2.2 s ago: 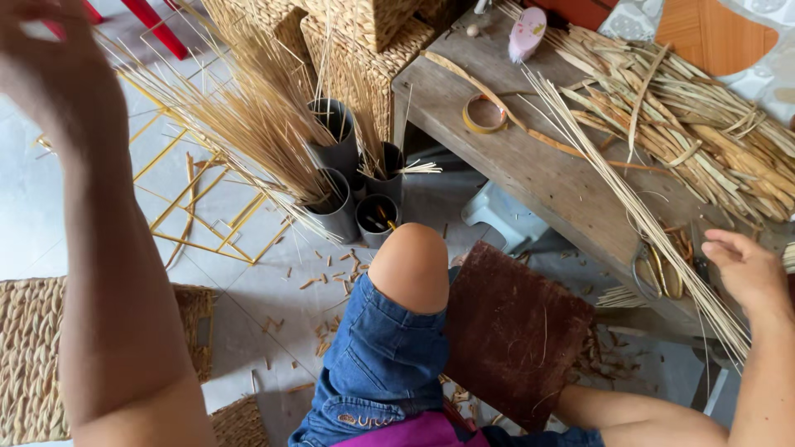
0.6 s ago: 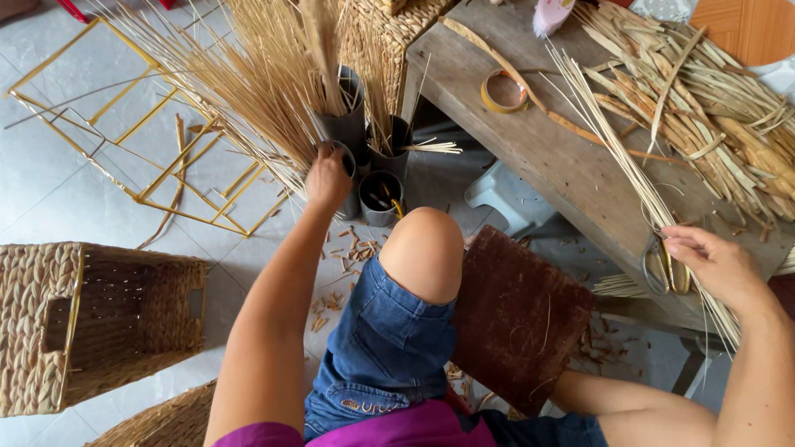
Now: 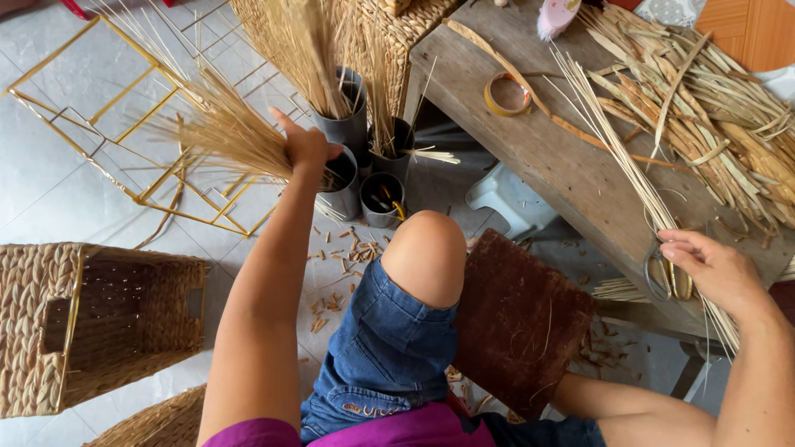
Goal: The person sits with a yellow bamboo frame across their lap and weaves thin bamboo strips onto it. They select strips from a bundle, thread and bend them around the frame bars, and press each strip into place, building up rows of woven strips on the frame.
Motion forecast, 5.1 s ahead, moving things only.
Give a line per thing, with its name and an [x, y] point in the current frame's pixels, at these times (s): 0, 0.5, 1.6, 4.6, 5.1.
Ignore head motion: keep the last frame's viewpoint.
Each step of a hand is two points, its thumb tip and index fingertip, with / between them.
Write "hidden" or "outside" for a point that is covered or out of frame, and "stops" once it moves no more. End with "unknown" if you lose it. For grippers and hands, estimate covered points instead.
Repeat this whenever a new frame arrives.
long thin bamboo stick: hidden hidden [109, 133] [98, 122] [88, 119]
fanned bunch of thin bamboo sticks: [236, 134] [271, 164] stops
left hand: [309, 105]/[299, 114] [354, 70]/[326, 20] outside [170, 1]/[193, 21] outside/[76, 0]

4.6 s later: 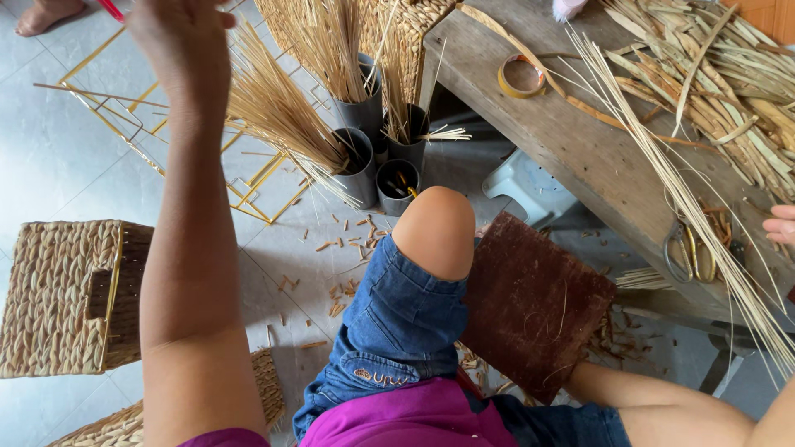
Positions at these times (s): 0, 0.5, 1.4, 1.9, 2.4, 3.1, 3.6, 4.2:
long thin bamboo stick: [130, 99] [121, 99] [136, 100] [146, 101] [95, 94] [570, 66] [446, 66] [379, 79]
left hand: outside/[213, 1] outside outside/[238, 9] [236, 1]/[261, 10] outside/[190, 4] [407, 36]/[420, 23] [330, 170]/[336, 160] [351, 134]/[345, 100]

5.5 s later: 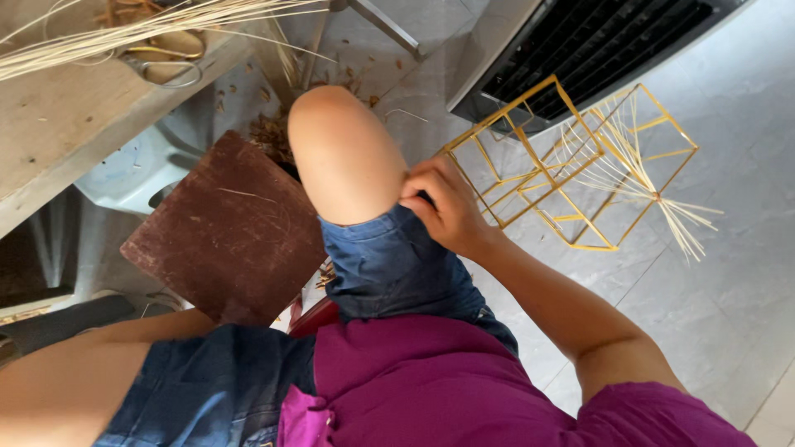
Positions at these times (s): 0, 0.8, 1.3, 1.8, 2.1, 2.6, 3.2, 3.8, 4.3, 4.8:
yellow rectangular basket frame: [522, 161] [522, 161] [548, 166] [731, 144] [453, 183] [190, 244] [151, 233] [224, 190] stops
fine curved white strand: hidden hidden hidden hidden hidden [227, 320] [164, 319] outside [151, 358] [76, 198]
left hand: [166, 351]/[159, 343] [189, 344]/[176, 334] [189, 310]/[171, 298] [113, 370]/[52, 376] [157, 437]/[8, 437] [42, 422]/[80, 380] [91, 376]/outside outside [3, 427]/outside outside
right hand: [400, 197]/[406, 188] [463, 99]/[471, 86] [565, 162]/[559, 158] outside [733, 178]/[701, 143] [373, 85]/[351, 92] [343, 73]/[328, 105] [339, 65]/[326, 101] stops

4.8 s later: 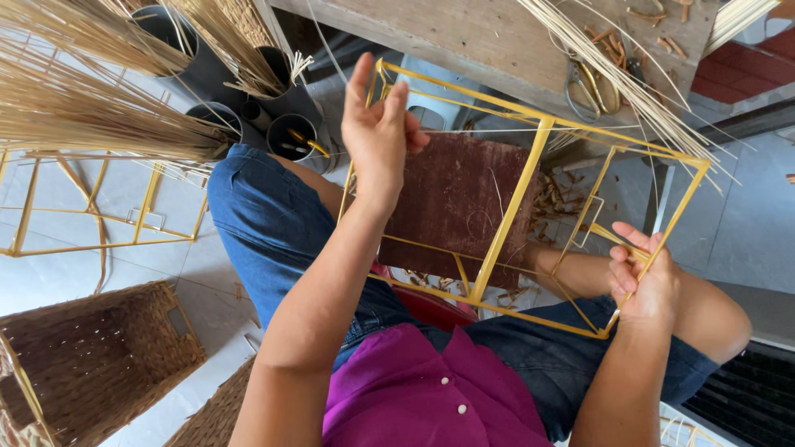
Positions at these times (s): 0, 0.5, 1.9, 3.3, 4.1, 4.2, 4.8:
yellow rectangular basket frame: [515, 199] [520, 200] [520, 198] [442, 186] [497, 207] [503, 203] [491, 176]
fine curved white strand: [497, 130] [500, 134] [224, 292] hidden hidden hidden hidden
left hand: [398, 87]/[363, 57] [403, 86]/[416, 98] [221, 291]/[218, 283] [226, 218]/[250, 215] [332, 208]/[347, 201] [341, 204]/[356, 196] [344, 175]/[345, 167]
right hand: [662, 234]/[619, 229] [662, 233]/[619, 229] [685, 241]/[630, 238] [495, 258]/[479, 253] [664, 274]/[632, 249] [641, 265]/[635, 244] [621, 223]/[628, 202]

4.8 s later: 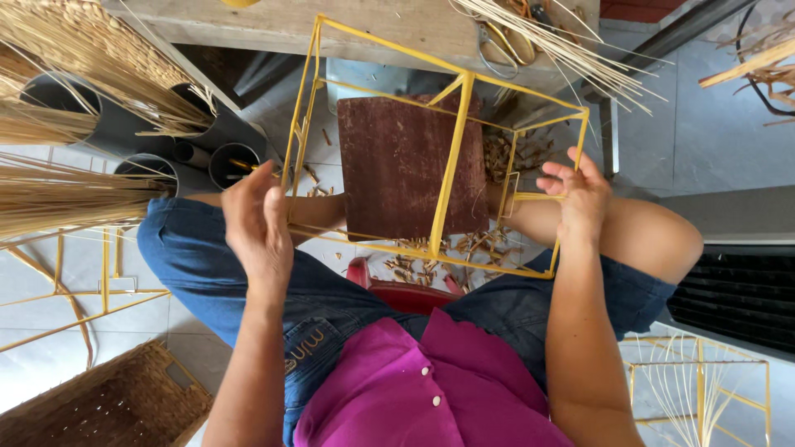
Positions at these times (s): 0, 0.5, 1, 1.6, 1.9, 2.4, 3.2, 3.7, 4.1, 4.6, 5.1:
yellow rectangular basket frame: [437, 155] [442, 157] [443, 156] [456, 138] [458, 133] [438, 131] [427, 146] [430, 171] [429, 183] [421, 195] [423, 194]
dark brown square wooden stool: [412, 168] [412, 168] [413, 167] [414, 165] [417, 170] [404, 170] [404, 183] stops
left hand: [275, 194]/[277, 185] [374, 273]/[367, 257] [335, 219]/[331, 209] [341, 186]/[354, 191] [364, 184]/[369, 189] [354, 197]/[367, 197] [336, 270]/[340, 256] [297, 243]/[303, 224] [306, 243]/[273, 213] [262, 123]/[267, 109] [277, 113]/[280, 101]
right hand: [571, 168]/[573, 147] [569, 164]/[574, 141] [570, 155]/[573, 132] [590, 146]/[590, 124] [590, 147]/[591, 125] [573, 127]/[572, 103] [556, 114]/[555, 90] [560, 133]/[558, 111] [558, 140]/[556, 120] outside outside

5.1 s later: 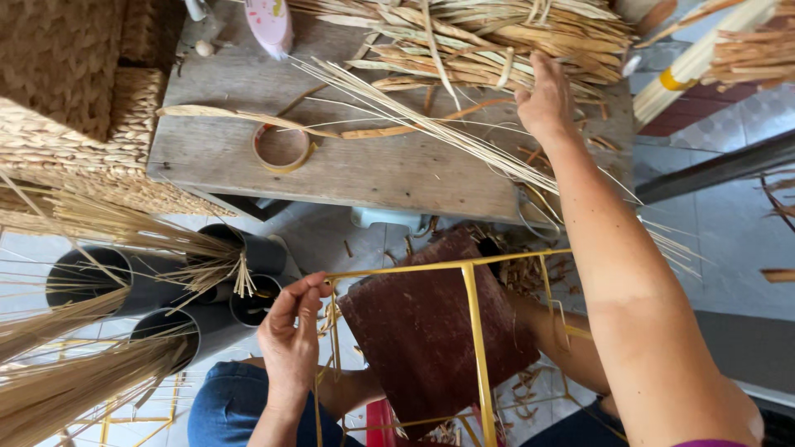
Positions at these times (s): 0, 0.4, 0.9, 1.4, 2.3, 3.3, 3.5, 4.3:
yellow rectangular basket frame: [462, 354] [462, 349] [464, 336] [463, 337] [477, 366] stops
tied bundle of pale dried strips: [503, 15] [503, 15] [504, 14] [502, 33] [496, 86] [446, 198] [446, 193] [568, 16]
single flat pale dried strip: hidden hidden hidden hidden hidden [371, 266] [365, 271] [292, 278]
left hand: [314, 294]/[318, 278] [312, 297]/[317, 282] [312, 296]/[317, 283] [315, 291]/[319, 279] [349, 321]/[354, 308] [292, 282]/[302, 273] [290, 297]/[292, 294] [168, 280]/[185, 271]
right hand: [514, 83]/[532, 39] [503, 89]/[505, 71] [533, 18]/outside unknown

